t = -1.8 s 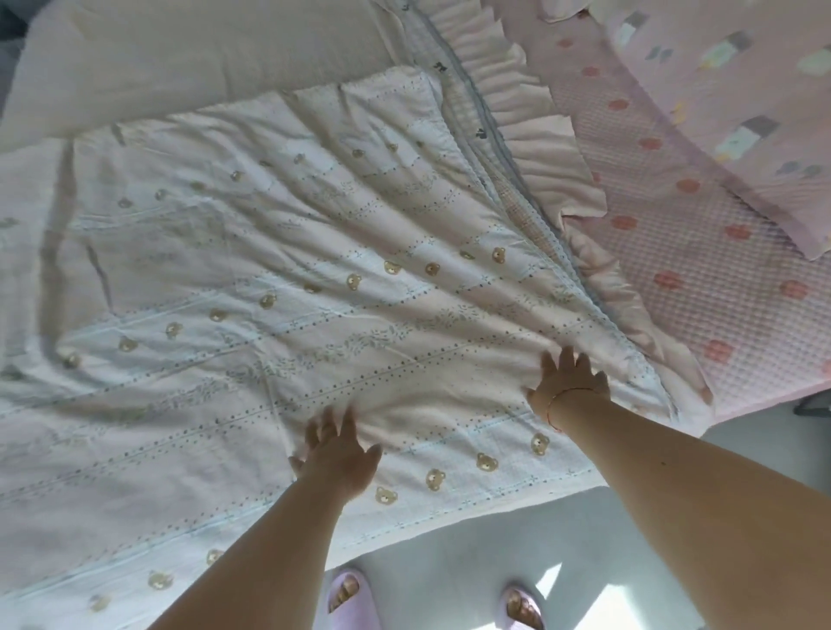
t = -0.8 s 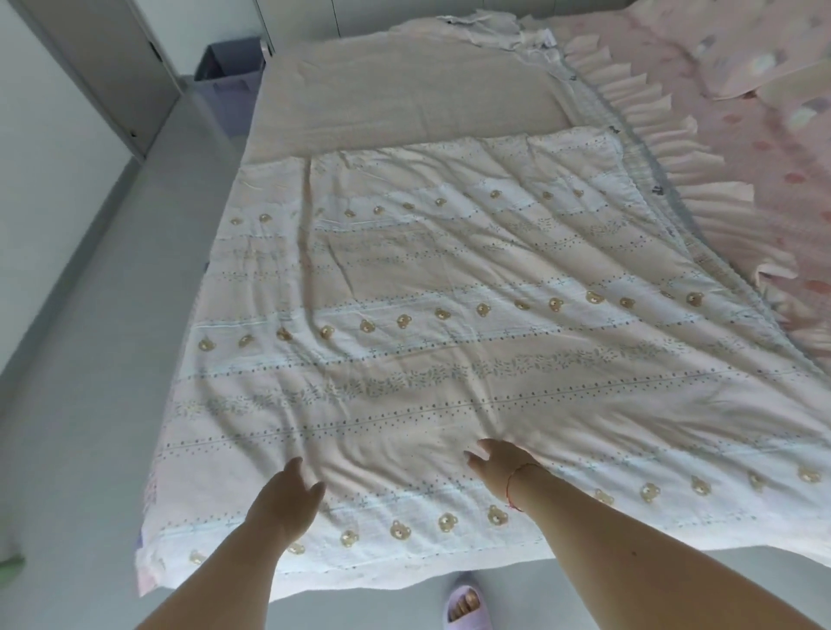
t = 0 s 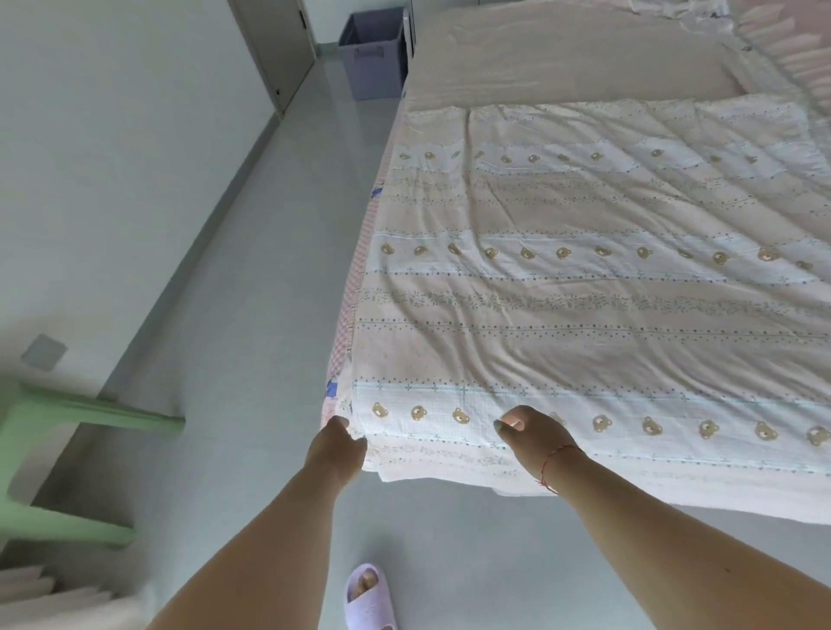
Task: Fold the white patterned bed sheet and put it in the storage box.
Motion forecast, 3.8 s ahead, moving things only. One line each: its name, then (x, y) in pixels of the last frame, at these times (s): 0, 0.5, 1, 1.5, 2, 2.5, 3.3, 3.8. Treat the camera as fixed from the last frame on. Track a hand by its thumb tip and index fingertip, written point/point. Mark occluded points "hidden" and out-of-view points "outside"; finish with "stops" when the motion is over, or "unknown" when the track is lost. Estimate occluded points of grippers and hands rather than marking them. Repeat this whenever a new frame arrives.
white patterned bed sheet: (610, 286) (573, 292) (573, 297) (573, 296) (571, 298) (563, 299) (570, 299) (575, 298)
left hand: (361, 438)/(344, 420) (375, 400)/(365, 402) (366, 413)/(348, 401) (352, 416)/(334, 396) (369, 423)/(366, 410) (322, 429)/(325, 425) (348, 416)/(349, 422) (373, 455)/(373, 452)
right hand: (497, 419)/(502, 419) (436, 429)/(439, 431) (408, 433)/(409, 443) (416, 461)/(415, 471) (399, 452)/(399, 462) (399, 451)/(396, 461) (414, 453)/(412, 465) (405, 466)/(401, 478)

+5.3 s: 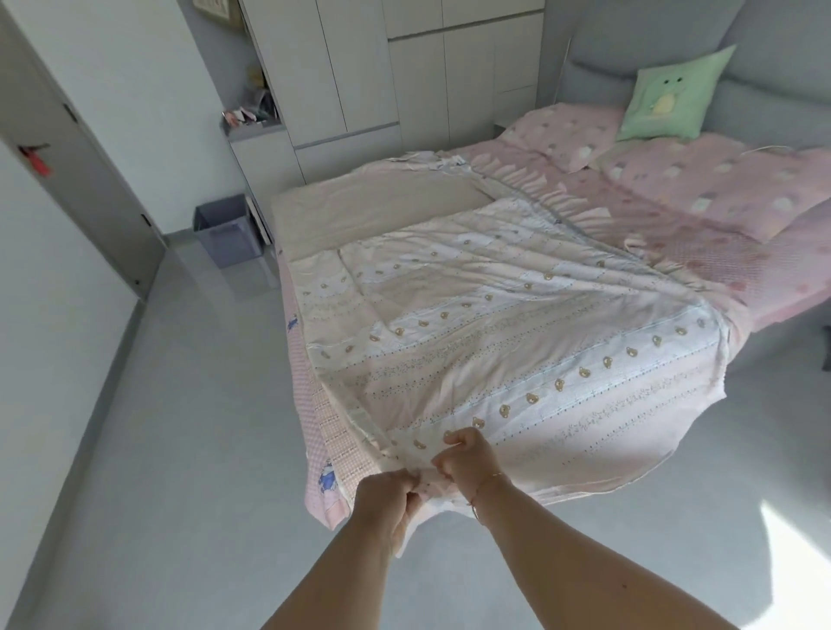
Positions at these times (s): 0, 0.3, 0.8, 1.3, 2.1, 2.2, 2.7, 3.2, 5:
white patterned bed sheet: (500, 338) (503, 330) (479, 307) (431, 255) (367, 231) (357, 229) (344, 230) (380, 250) (368, 250)
left hand: (425, 490)/(431, 480) (410, 443)/(414, 441) (373, 399)/(390, 385) (339, 280)/(337, 287) (285, 217)/(283, 232) (279, 214)/(277, 227) (279, 222)/(278, 227) (300, 247)/(299, 248) (294, 266)/(287, 267)
right hand: (444, 469)/(440, 445) (472, 442)/(475, 458) (447, 383)/(441, 385) (414, 278)/(409, 268) (343, 213)/(336, 211) (337, 209)/(331, 207) (326, 213)/(324, 215) (347, 244)/(351, 248) (362, 245)/(375, 248)

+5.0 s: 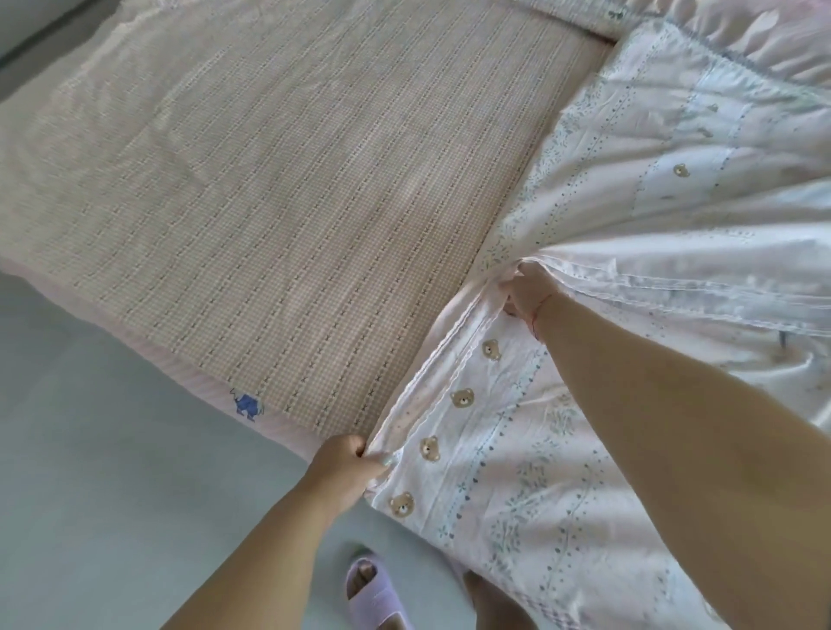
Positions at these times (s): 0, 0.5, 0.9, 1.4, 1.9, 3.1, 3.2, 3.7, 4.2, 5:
white patterned bed sheet: (636, 325) (701, 341) (683, 349) (689, 339) (701, 345) (696, 270) (692, 268) (699, 238) (676, 253) (673, 252)
left hand: (396, 454)/(377, 469) (430, 425)/(400, 370) (560, 460)/(569, 418) (638, 461)/(651, 422) (626, 471)/(630, 436) (645, 330)/(650, 303) (627, 312)/(646, 285) (547, 273)/(555, 236) (546, 180)/(535, 184) (602, 204)/(601, 171)
right hand: (498, 282)/(510, 268) (587, 440)/(603, 401) (767, 528)/(804, 502) outside outside outside/(809, 277) outside/(813, 251) (758, 61)/(763, 51) (661, 184)/(639, 205) (675, 264)/(674, 236)

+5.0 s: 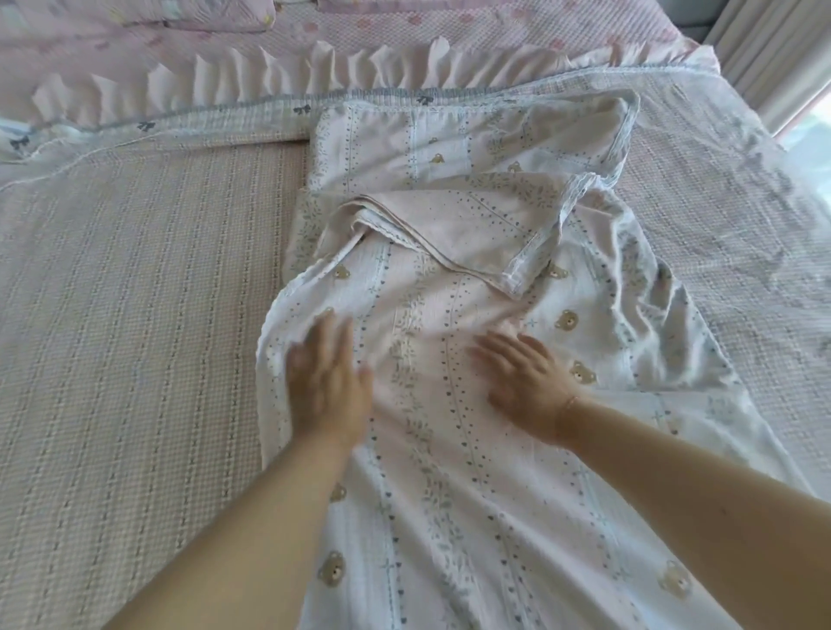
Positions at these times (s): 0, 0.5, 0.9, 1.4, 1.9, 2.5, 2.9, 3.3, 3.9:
white patterned bed sheet: (474, 364) (474, 366) (493, 391) (494, 429) (486, 420) (485, 500) (489, 489) (482, 446) (463, 402)
left hand: (369, 357)/(348, 315) (324, 401)/(246, 421) (319, 424)/(318, 445) (325, 444)/(297, 473) (324, 376)/(336, 382) (188, 548)/(174, 519) (440, 418)/(415, 421) (429, 372)/(421, 349) (290, 253)/(259, 244)
right hand: (482, 385)/(467, 338) (674, 361)/(738, 360) (728, 385)/(716, 417) (693, 412)/(716, 416) (672, 327)/(671, 337) (814, 518)/outside (633, 326)/(630, 349) (609, 286)/(603, 306) (582, 280)/(576, 259)

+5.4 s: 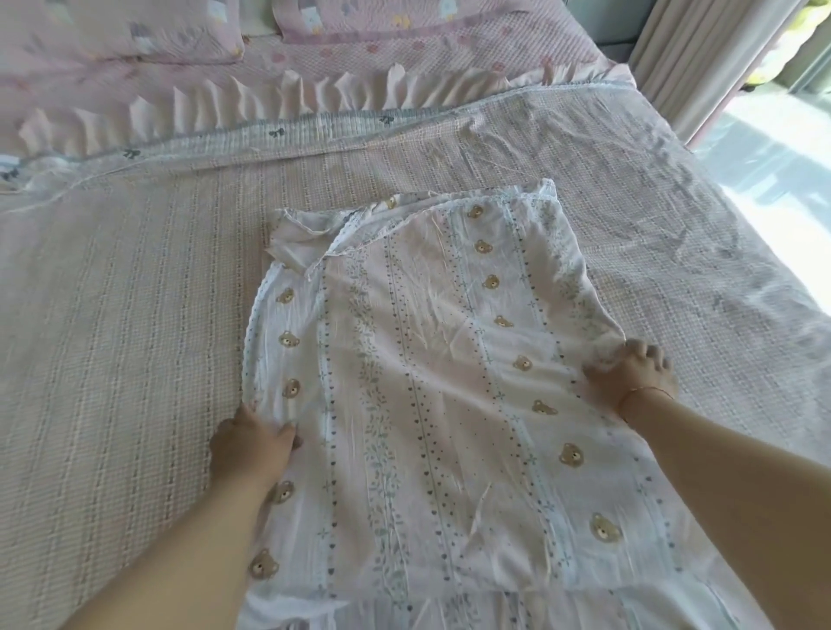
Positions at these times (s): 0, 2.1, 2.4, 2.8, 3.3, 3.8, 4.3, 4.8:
white patterned bed sheet: (435, 422) hidden hidden hidden hidden (252, 25) outside (377, 462)

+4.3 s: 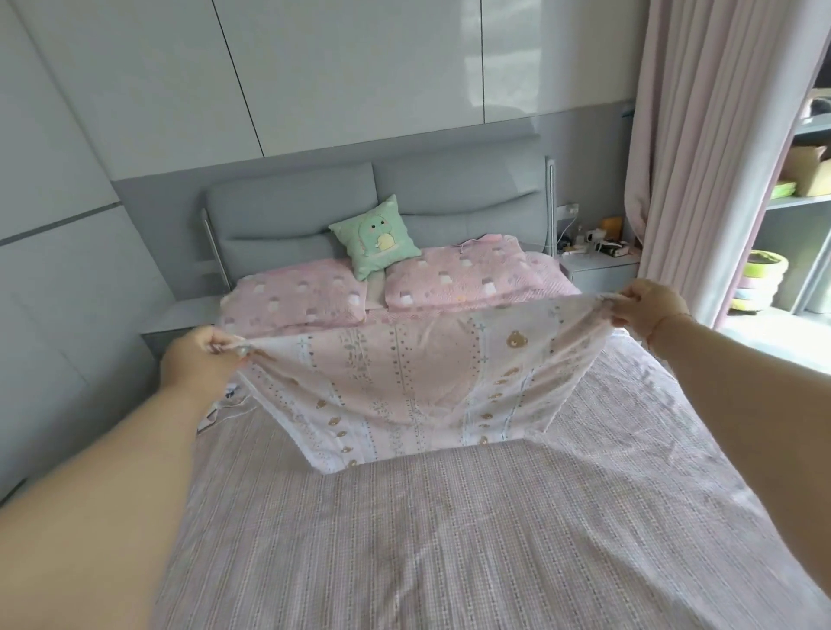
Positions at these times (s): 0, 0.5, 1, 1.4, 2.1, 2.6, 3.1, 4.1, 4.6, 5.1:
white patterned bed sheet: (422, 377) (454, 545) (453, 525) (450, 510) (440, 514) (440, 514) (440, 514) (439, 512) (426, 416) (441, 528)
left hand: (245, 351)/(241, 349) (259, 556)/(254, 557) (292, 508)/(290, 508) (314, 471)/(306, 467) (438, 519)/(432, 489) (412, 481)/(393, 459) (437, 468)/(423, 450) (417, 462)/(426, 464) (384, 392)/(386, 373) (408, 581)/(394, 577)
right hand: (609, 305)/(613, 311) (631, 459)/(632, 466) (604, 435)/(595, 441) (578, 434)/(579, 424) (445, 525)/(441, 499) (463, 477)/(469, 451) (501, 469)/(517, 450) (509, 489)/(502, 485) (488, 371)/(486, 353) (503, 534)/(515, 549)

